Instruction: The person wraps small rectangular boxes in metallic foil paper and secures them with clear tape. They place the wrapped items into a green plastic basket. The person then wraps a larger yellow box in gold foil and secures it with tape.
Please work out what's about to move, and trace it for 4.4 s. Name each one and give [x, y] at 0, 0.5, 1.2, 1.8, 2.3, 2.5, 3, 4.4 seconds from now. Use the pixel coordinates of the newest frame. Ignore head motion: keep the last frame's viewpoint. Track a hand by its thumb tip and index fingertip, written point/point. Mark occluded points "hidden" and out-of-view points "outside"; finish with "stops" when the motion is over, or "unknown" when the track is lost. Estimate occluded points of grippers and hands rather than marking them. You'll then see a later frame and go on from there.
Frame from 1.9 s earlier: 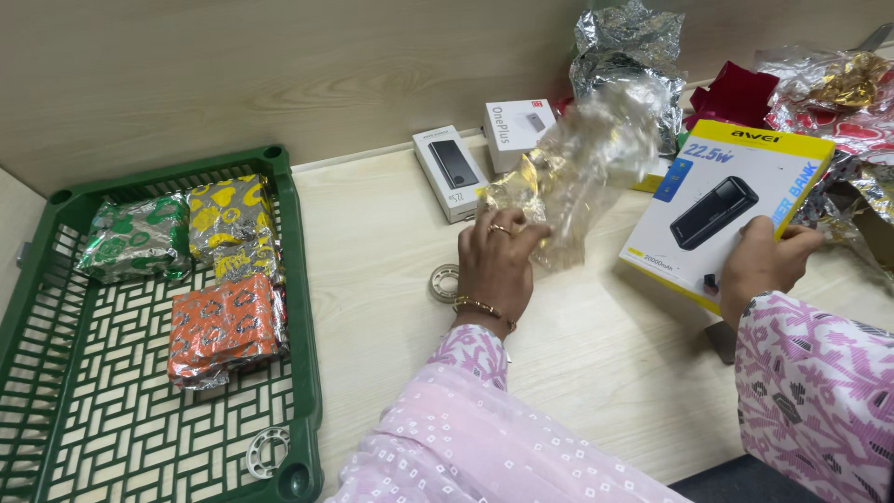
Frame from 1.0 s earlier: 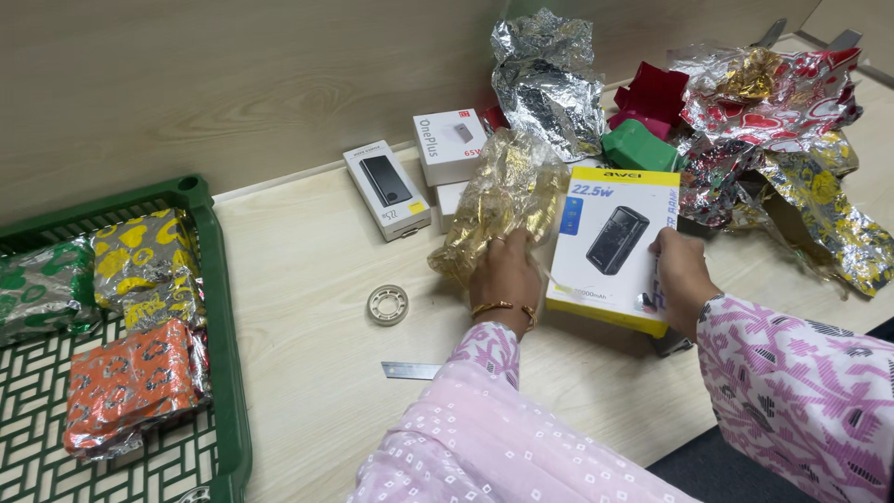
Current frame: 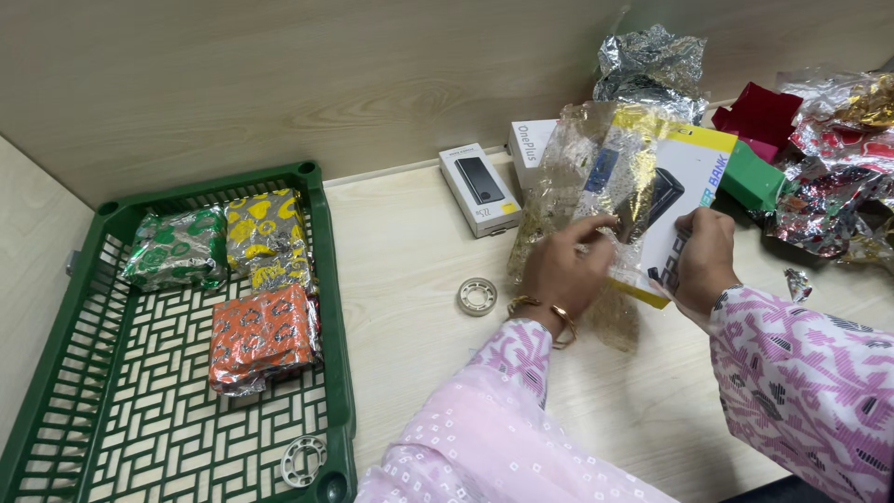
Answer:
yellow and white power bank box: [651, 204] [592, 226] [570, 226] [547, 232] [522, 216] [512, 210] [497, 215] [596, 266]
translucent gold foil sheet: [590, 217] [560, 245] [581, 234] [563, 234] [536, 219] [529, 212] [515, 217] [612, 269]
left hand: [604, 248]/[605, 224] [527, 237]/[508, 245] [542, 237]/[521, 234] [512, 235]/[517, 241] [483, 224]/[497, 227] [475, 222]/[492, 218] [463, 225]/[474, 219] [568, 267]/[537, 264]
right hand: [691, 216]/[692, 215] [637, 226]/[631, 224] [626, 214]/[615, 211] [620, 219]/[609, 213] [591, 260]/[577, 261] [596, 241]/[580, 248] [589, 239]/[580, 248] [688, 283]/[665, 294]

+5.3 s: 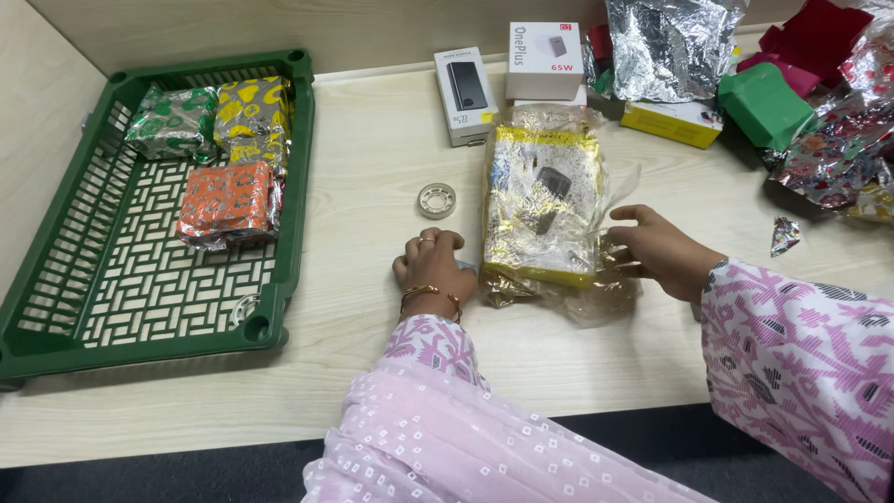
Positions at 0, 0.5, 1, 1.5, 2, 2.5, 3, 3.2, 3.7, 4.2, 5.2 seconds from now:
translucent gold foil sheet: [555, 215] [555, 215] [543, 221] [533, 216] [500, 205] stops
clear tape roll: [436, 200] [436, 200] [436, 200] [431, 197] [433, 161] [454, 147] [453, 152] [453, 153] [452, 149] [449, 128] [412, 160]
metal cutter blade: [421, 242] [446, 245] [363, 207] [287, 192] stops
left hand: [460, 272]/[459, 246] [448, 258]/[440, 248] [398, 229]/[383, 221] [428, 217]/[411, 157] [432, 185]/[416, 91] [433, 159]/[430, 138] [431, 152]/[431, 146] [430, 144]/[429, 137] [427, 137]/[430, 141] [429, 125]/[433, 134] [384, 165]/[380, 167]
right hand: [611, 232]/[613, 220] [624, 201]/[631, 193] [590, 180]/[595, 184] [568, 158]/[578, 157] [458, 175]/[454, 141] [444, 164]/[454, 160] [447, 171]/[456, 165] [447, 172]/[461, 159] [451, 165]/[464, 159] [460, 131]/[469, 144] [435, 171]/[449, 168]

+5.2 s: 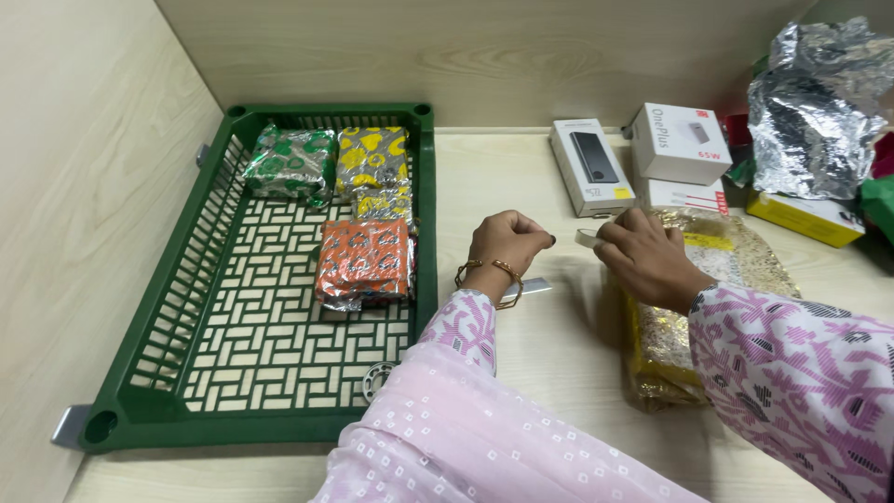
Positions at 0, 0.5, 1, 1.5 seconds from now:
clear tape roll: [592, 239] [541, 249] stops
metal cutter blade: [528, 286] [514, 276] [505, 272] [526, 264]
left hand: [551, 239]/[541, 240] [521, 262]/[516, 259] [511, 254]/[503, 257] [498, 247]/[494, 253]
right hand: [598, 248]/[599, 243] [544, 299]/[545, 279] [535, 299]/[547, 291] [548, 289]/[551, 297]

